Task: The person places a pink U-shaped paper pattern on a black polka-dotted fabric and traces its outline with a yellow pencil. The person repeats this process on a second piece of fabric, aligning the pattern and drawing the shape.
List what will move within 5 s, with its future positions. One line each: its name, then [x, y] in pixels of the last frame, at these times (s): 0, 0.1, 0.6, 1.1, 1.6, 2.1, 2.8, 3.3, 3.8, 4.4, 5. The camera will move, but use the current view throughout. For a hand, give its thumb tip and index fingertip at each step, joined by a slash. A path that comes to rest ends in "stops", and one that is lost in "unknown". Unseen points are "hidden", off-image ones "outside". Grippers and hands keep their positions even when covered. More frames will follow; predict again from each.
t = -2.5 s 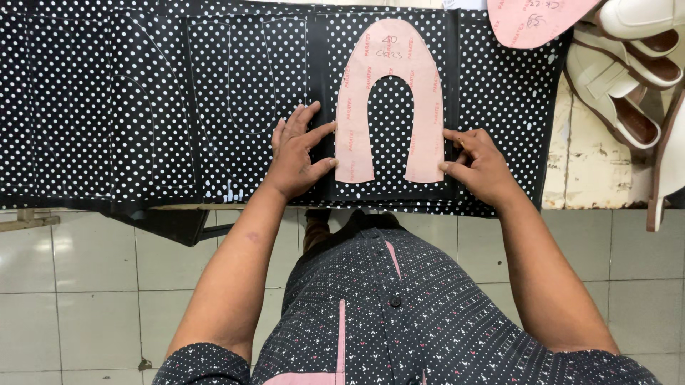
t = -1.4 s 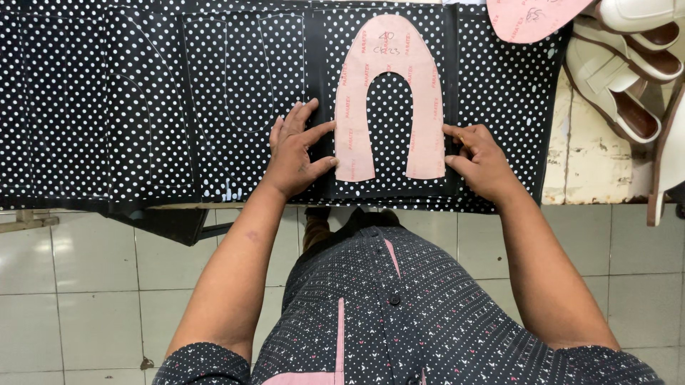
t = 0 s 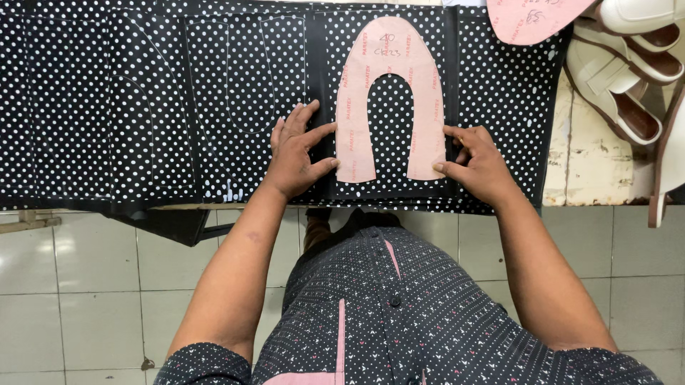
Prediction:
thin yellow pencil: hidden hidden [419, 120] [406, 113] [408, 164] [430, 158] [462, 150] [463, 148] hidden hidden hidden
right hand: [439, 169]/[444, 130] [440, 169]/[443, 129] [413, 125]/[407, 108] [413, 120]/[398, 106] [414, 171]/[398, 157] [419, 194]/[400, 179] [445, 163]/[451, 136] [458, 156]/[449, 135] [444, 163]/[448, 134] stops

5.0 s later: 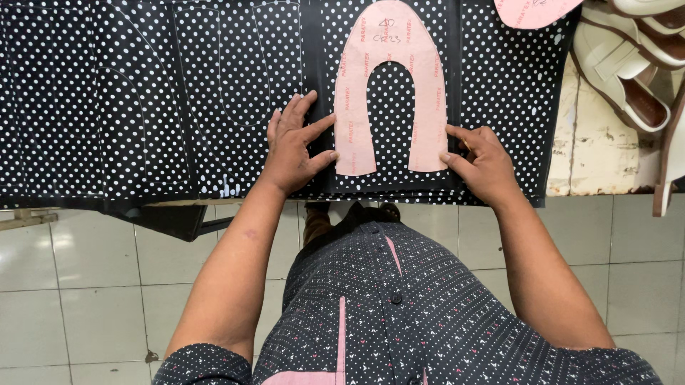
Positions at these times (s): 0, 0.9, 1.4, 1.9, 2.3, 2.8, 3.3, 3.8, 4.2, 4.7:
pink U-shaped paper pattern: [390, 47] [393, 49] [391, 48] [389, 48] [387, 49] [395, 50] [393, 50] [409, 41] [378, 70] [388, 69]
thin yellow pencil: hidden hidden hidden [461, 143] [416, 144] [355, 145] [347, 153] hidden hidden hidden
left hand: [335, 159]/[334, 120] [337, 161]/[338, 121] [337, 159]/[333, 119] [338, 149]/[344, 127] [424, 152]/[396, 99] [421, 140]/[403, 111] [426, 145]/[406, 104] [433, 163]/[416, 106] [427, 166]/[424, 110] [425, 170]/[421, 115]
right hand: [444, 157]/[448, 130] [447, 160]/[451, 133] [446, 159]/[451, 132] [442, 158]/[447, 130] [443, 148]/[449, 125] [352, 150]/[350, 148] [345, 167]/[344, 164] [350, 83]/[346, 86] [354, 44]/[357, 43] [391, 14]/[396, 11]

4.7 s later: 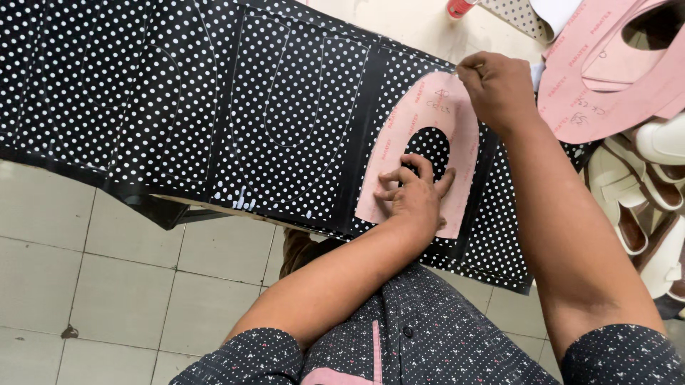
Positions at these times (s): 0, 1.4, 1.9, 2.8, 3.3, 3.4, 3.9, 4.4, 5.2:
pink U-shaped paper pattern: [433, 114] [425, 108] [427, 109] [433, 112] [443, 129] [443, 132] [427, 134] [433, 133] [439, 133]
thin yellow pencil: hidden [451, 241] [430, 235] [478, 219] [472, 242] [468, 245] [465, 217] [462, 185] [469, 233]
left hand: [440, 221]/[452, 167] [422, 209]/[426, 156] [421, 209]/[403, 152] [373, 187]/[385, 139] [381, 204]/[389, 149] [380, 207]/[389, 153] [360, 213]/[394, 151] [365, 211]/[398, 145] [373, 212]/[402, 146]
right hand: [458, 67]/[462, 66] [442, 240]/[443, 235] [430, 239]/[426, 232] [468, 220]/[459, 221] [455, 248]/[466, 233] [452, 251]/[463, 236] [483, 220]/[479, 214] [457, 183]/[456, 178] [458, 223]/[456, 218]

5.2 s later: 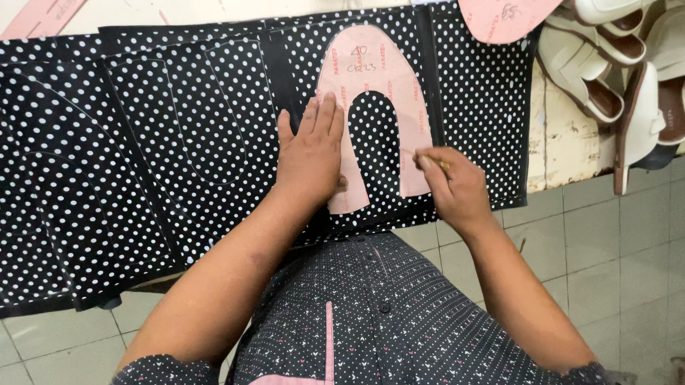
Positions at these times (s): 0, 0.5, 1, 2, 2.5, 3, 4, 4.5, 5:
pink U-shaped paper pattern: [367, 76] [366, 76] [361, 74] [370, 73] [369, 72] [372, 70] [364, 80] [357, 80] [369, 61]
thin yellow pencil: [439, 164] [420, 124] [387, 87] [393, 201] [356, 209] [356, 183] [439, 145] hidden hidden
left hand: [341, 185]/[337, 106] [341, 188]/[336, 110] [342, 186]/[338, 106] [351, 188]/[344, 101] [353, 187]/[347, 106] [338, 137]/[349, 112] [327, 150]/[335, 123] [329, 134]/[297, 78] [119, 173]/[91, 155]
right hand: [424, 160]/[421, 154] [417, 124]/[416, 121] [379, 88]/[380, 85] [393, 207]/[391, 201] [364, 223]/[358, 214] [352, 188]/[351, 183] [424, 148]/[435, 138] [428, 159]/[420, 161] [422, 131]/[422, 133]

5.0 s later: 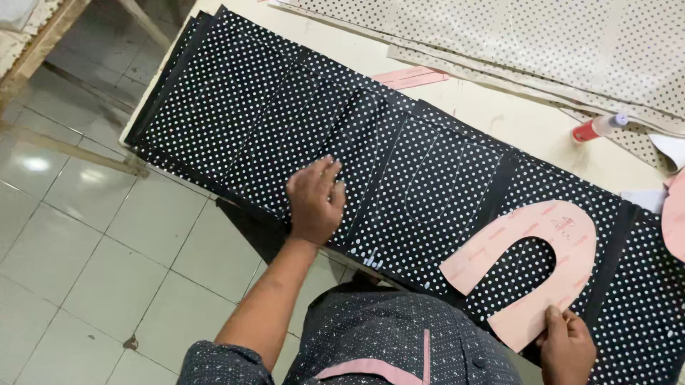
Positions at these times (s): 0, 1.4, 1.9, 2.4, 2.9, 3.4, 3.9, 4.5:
pink U-shaped paper pattern: [546, 229] [576, 244] [576, 244] [586, 248] [614, 269] [645, 281] stops
thin yellow pencil: hidden hidden hidden hidden hidden outside [600, 249] [577, 218]
left hand: [339, 184]/[337, 165] [260, 140]/[239, 117] [255, 137]/[234, 115] [359, 183]/[353, 155] [400, 224]/[404, 192] [386, 206]/[385, 181] [380, 214]/[377, 186] [377, 219]/[373, 191]
right hand: [551, 308]/[546, 310] [579, 327]/[573, 329] [577, 327]/[570, 331] [571, 328]/[565, 332] [597, 348]/[595, 345] [672, 356]/[673, 353] [590, 243]/[583, 243] [564, 205]/[567, 200]

